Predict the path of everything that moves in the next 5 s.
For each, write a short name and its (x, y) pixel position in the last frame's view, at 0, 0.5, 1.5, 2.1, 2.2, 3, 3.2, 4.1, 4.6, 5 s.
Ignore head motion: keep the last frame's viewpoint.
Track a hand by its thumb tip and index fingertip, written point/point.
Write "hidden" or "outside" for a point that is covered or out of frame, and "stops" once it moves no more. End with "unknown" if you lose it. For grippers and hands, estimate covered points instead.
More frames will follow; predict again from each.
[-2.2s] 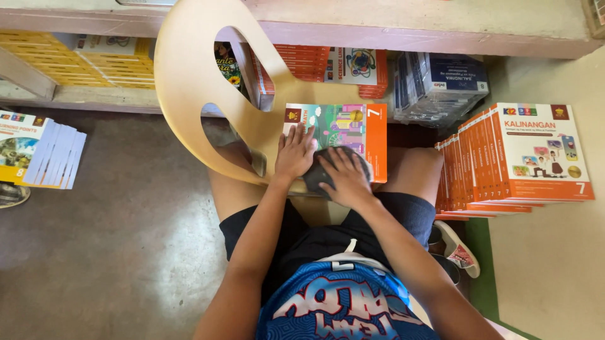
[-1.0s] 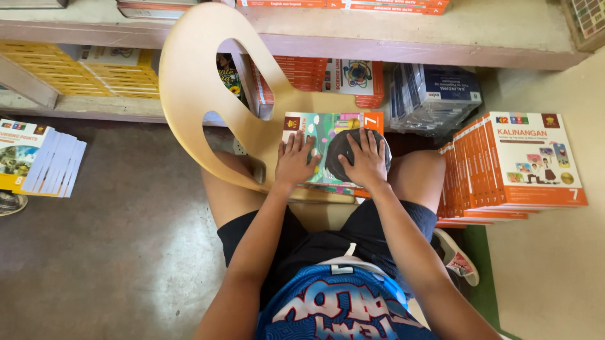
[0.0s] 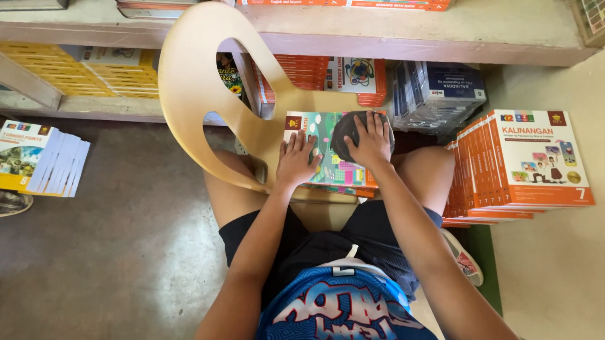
dark gray round cleaning cloth: (362, 137) (355, 176) (364, 142) (337, 170) (332, 169) (335, 130) (313, 125) (304, 164) (339, 170) (305, 168)
left hand: (321, 156)/(315, 138) (322, 156)/(316, 139) (322, 157)/(316, 138) (317, 154)/(317, 137) (316, 155)/(319, 140) (351, 137)/(347, 115) (330, 129)/(320, 110) (321, 173)/(308, 150) (362, 193)/(363, 168) (322, 187)/(322, 158)
right hand: (345, 138)/(356, 118) (337, 180)/(344, 157) (347, 143)/(356, 123) (326, 165)/(324, 146) (328, 157)/(324, 136) (351, 160)/(356, 135) (347, 162)/(352, 140) (352, 157)/(352, 139) stops

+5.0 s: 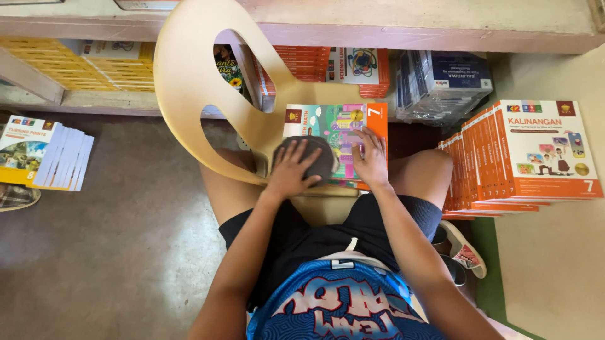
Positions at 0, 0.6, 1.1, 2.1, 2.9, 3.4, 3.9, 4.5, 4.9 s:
dark gray round cleaning cloth: (303, 161) (299, 125) (333, 125) (297, 143) (346, 163) (314, 162) (302, 127) (341, 119) (334, 120)
left hand: (321, 180)/(321, 151) (314, 131)/(301, 113) (352, 133)/(352, 112) (313, 154)/(303, 131) (362, 188)/(368, 162) (335, 185)/(334, 154) (317, 133)/(305, 113) (363, 128)/(358, 104) (355, 126)/(349, 103)
right hand: (353, 145)/(353, 131) (345, 153)/(345, 139) (345, 152)/(349, 140) (346, 153)/(346, 138) (362, 143)/(360, 127) (351, 148)/(352, 131) (345, 156)/(349, 136) stops

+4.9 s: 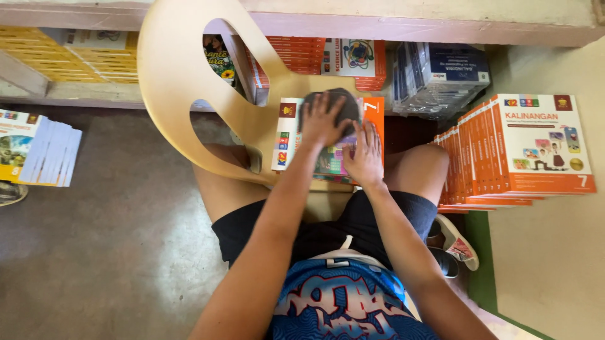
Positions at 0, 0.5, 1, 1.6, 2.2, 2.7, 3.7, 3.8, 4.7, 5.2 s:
dark gray round cleaning cloth: (329, 114) (297, 130) (313, 151) (339, 152) (337, 125) (356, 117) (363, 170) (349, 170) (366, 170) (366, 121)
left hand: (350, 121)/(345, 97) (314, 137)/(303, 115) (334, 160)/(327, 136) (325, 132)/(326, 124) (310, 137)/(306, 123) (313, 140)/(305, 124) (310, 140)/(304, 124) (307, 138)/(304, 125) (309, 137)/(305, 126) (313, 141)/(305, 126)
right hand: (344, 149)/(354, 122) (344, 149)/(350, 126) (350, 146)/(350, 125) (332, 153)/(339, 134) (311, 131)/(315, 106) (332, 116)/(338, 95) (340, 170)/(343, 147) (325, 174)/(326, 151) (347, 161)/(353, 142) (348, 116)/(356, 96)

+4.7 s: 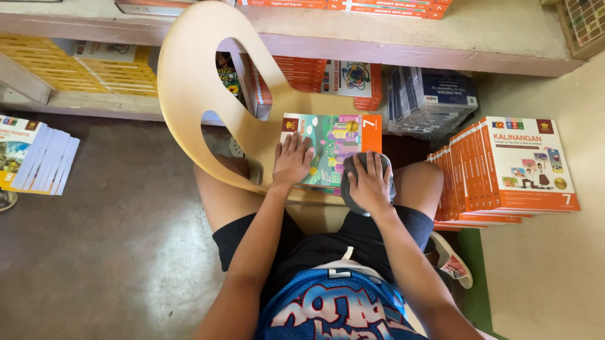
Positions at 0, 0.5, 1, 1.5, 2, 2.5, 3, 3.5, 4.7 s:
dark gray round cleaning cloth: (367, 182) (366, 136) (365, 157) (347, 183) (323, 180) (368, 185) (365, 142) (364, 149) (373, 184)
left hand: (313, 150)/(308, 139) (316, 153)/(309, 139) (315, 157)/(309, 139) (309, 149)/(309, 139) (306, 146)/(310, 139) (316, 153)/(312, 140) (318, 159)/(313, 141) (317, 161)/(313, 141) (331, 189)/(341, 166)
right hand: (349, 173)/(354, 155) (349, 131)/(357, 113) (343, 156)/(349, 135) (323, 193)/(322, 167) (303, 196)/(299, 175) (347, 185)/(356, 162) (348, 135)/(357, 117) (348, 144)/(357, 123) (368, 178)/(372, 167)

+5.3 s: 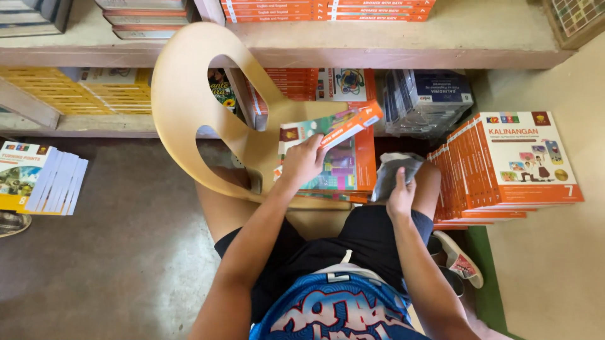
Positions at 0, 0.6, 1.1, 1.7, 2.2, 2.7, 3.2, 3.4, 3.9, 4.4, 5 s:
dark gray round cleaning cloth: (394, 175) (356, 173) (347, 175) (344, 169) (345, 174) (354, 174) (351, 153) (353, 141) (353, 154) (352, 182) (350, 141)
orange and teal grade 7 math textbook: (334, 135) (347, 130) (322, 157) (329, 161) (328, 164) (324, 155) stops
left hand: (326, 150)/(325, 140) (326, 141)/(331, 134) (307, 178)/(306, 176) (337, 197)/(346, 200) (318, 176)/(312, 159) (321, 168)/(311, 151) (316, 163)/(310, 146) (315, 164)/(309, 146) stops
right hand: (400, 164)/(395, 167) (351, 169)/(356, 157) (329, 178)/(329, 167) (321, 175)/(324, 152) (327, 171)/(330, 152) (336, 171)/(342, 155) (334, 152)/(341, 134) (337, 139)/(343, 121) (337, 152)/(345, 134) (336, 179)/(341, 160) (337, 140)/(343, 122)

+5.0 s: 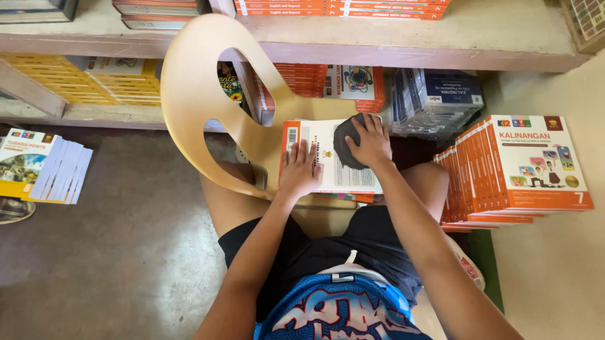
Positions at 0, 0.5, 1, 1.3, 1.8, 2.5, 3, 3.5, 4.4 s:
dark gray round cleaning cloth: (359, 141) (361, 156) (362, 179) (339, 177) (344, 179) (364, 170) (362, 138) (361, 161) (316, 174)
left hand: (321, 166)/(314, 146) (321, 165)/(314, 147) (320, 162)/(314, 146) (317, 158)/(314, 147) (317, 159)/(315, 147) (319, 159)/(314, 148) (321, 161)/(314, 148) (320, 161)/(314, 148) (336, 181)/(333, 159)
right hand: (346, 139)/(352, 120) (349, 154)/(357, 134) (337, 189)/(344, 160) (312, 196)/(319, 170) (320, 196)/(324, 165) (347, 168)/(355, 146) (347, 137)/(356, 116) (343, 159)/(352, 138) (343, 150)/(337, 133)

